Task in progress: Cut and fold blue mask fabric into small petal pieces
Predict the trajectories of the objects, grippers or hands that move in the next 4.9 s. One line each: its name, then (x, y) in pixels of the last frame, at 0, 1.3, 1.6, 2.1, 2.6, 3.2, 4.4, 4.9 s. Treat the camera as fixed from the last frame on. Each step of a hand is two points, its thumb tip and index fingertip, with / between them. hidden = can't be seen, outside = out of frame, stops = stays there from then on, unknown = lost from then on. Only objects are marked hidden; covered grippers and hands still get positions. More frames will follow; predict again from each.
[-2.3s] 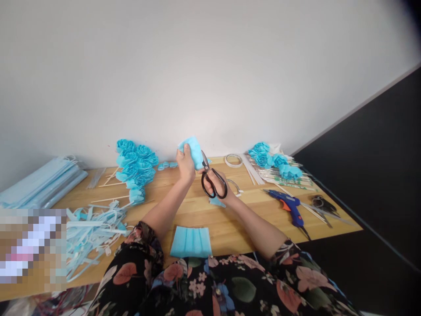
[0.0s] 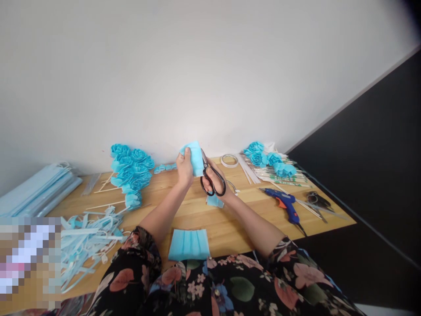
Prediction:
black-handled scissors: (211, 176) (215, 173) (215, 173) (214, 174) (213, 173) (217, 171) (240, 157) (231, 173)
left hand: (188, 146)/(189, 154) (198, 148)/(196, 157) (199, 148)/(195, 157) (198, 148)/(196, 156) (196, 147)/(194, 156) (201, 150)/(197, 158) (189, 143)/(189, 151) (197, 146)/(195, 151)
right hand: (207, 167)/(199, 158) (213, 165)/(201, 157) (212, 165)/(204, 156) (212, 164)/(204, 156) (214, 165)/(202, 154) (216, 162)/(206, 154) (246, 146)/(229, 148) (231, 173)/(229, 163)

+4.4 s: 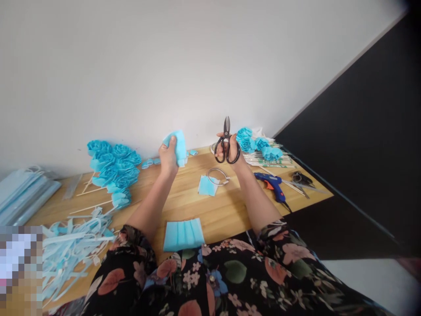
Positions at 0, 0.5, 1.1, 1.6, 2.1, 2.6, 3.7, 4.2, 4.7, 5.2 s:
black-handled scissors: (227, 144) (221, 162) stops
blue mask fabric piece: (178, 147) (187, 150) (199, 161) (208, 138) (208, 136) (210, 132) (197, 145) (198, 147) (191, 137) (195, 138)
left hand: (174, 134)/(175, 143) (183, 136)/(181, 142) (202, 148)/(196, 154) (195, 141)/(191, 148) (191, 138)/(187, 147) (191, 149)/(189, 160) (194, 140)/(197, 146) (186, 134)/(196, 147) (184, 133)/(185, 138) (190, 137)/(190, 142)
right hand: (232, 133)/(216, 136) (221, 161)/(218, 152) (195, 143)/(196, 145) (217, 122)/(218, 126) (220, 120)/(219, 125) (218, 122)/(217, 124) (197, 140)/(195, 143) (198, 139)/(196, 140) (200, 137)/(197, 122) (201, 132)/(205, 138)

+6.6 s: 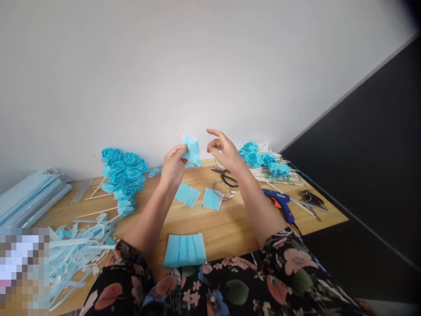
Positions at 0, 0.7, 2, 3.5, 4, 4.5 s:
blue mask fabric piece: (191, 149) (202, 147) (209, 158) (191, 191) (175, 187) (170, 167)
left hand: (188, 145)/(187, 149) (198, 150)/(197, 154) (206, 159)/(205, 161) (188, 189)/(186, 191) (173, 188)/(168, 192) (172, 170)/(167, 170)
right hand: (209, 150)/(205, 131) (206, 154)/(206, 150) (207, 149)/(206, 152) (195, 192)/(195, 188) (227, 178)/(226, 174) (224, 178)/(221, 170)

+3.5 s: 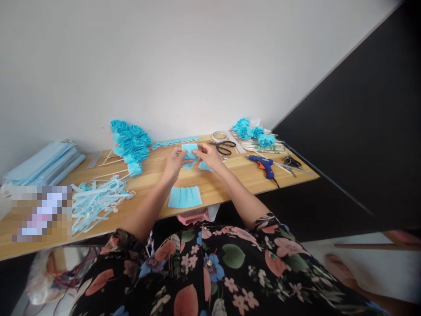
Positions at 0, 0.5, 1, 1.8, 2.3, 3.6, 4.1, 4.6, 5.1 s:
black-handled scissors: (222, 147) (221, 146) (218, 145) (217, 138) (196, 151) stops
blue mask fabric piece: (190, 152) (177, 150) (172, 134) (173, 143) (171, 143) (179, 144) stops
left hand: (188, 150)/(186, 152) (175, 151)/(170, 155) (174, 137)/(169, 136) (174, 143)/(172, 141) (172, 144)/(171, 142) (180, 145)/(178, 144) (180, 145)/(179, 144) (180, 143)/(177, 145) (176, 145)/(174, 145)
right hand: (193, 151)/(193, 150) (222, 147)/(221, 145) (219, 148)/(216, 143) (210, 140)/(208, 138) (192, 145)/(187, 153) (194, 144)/(187, 151) (194, 144)/(188, 152) (193, 144)/(187, 152) (192, 148)/(186, 154)

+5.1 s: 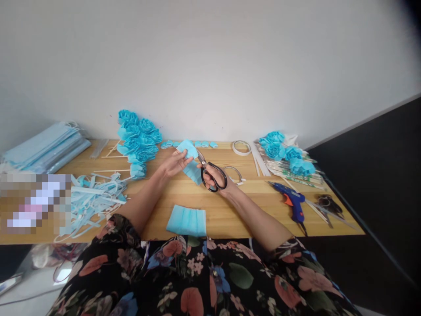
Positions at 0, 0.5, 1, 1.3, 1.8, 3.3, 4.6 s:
blue mask fabric piece: (188, 149) (188, 150) (189, 151) (193, 155) (194, 154) (191, 155) (194, 158)
left hand: (189, 151)/(186, 151) (187, 149)/(186, 151) (188, 149)/(188, 151) (193, 153)/(195, 154) (193, 152)/(195, 152) (194, 152)/(196, 154) (197, 155)/(200, 156)

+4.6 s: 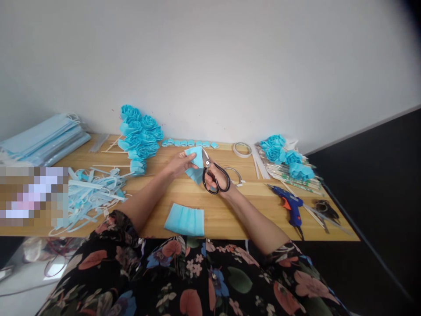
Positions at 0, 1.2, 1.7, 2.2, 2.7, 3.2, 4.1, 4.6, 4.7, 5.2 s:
black-handled scissors: (213, 173) (213, 173) (222, 169) (243, 170) (250, 173) stops
blue mask fabric piece: (195, 157) (196, 158) (192, 154) (192, 154) (199, 159) (201, 157) (211, 158) (204, 167) (204, 167) (209, 156)
left hand: (198, 154)/(201, 156) (198, 156)/(200, 158) (196, 153)/(194, 154) (197, 151)/(194, 155) (204, 159)/(204, 158) (201, 155)/(197, 158) (200, 155)/(198, 161) (204, 159)/(203, 160) (205, 159)/(204, 163) (207, 161)/(207, 157)
right hand: (210, 162)/(199, 161) (212, 162)/(201, 161) (222, 159)/(206, 163) (241, 169)/(243, 160) (205, 157)/(205, 151) (206, 154)/(205, 149) (220, 149)/(218, 155) (204, 160)/(204, 159) (204, 159)/(204, 159) (205, 159)/(209, 141)

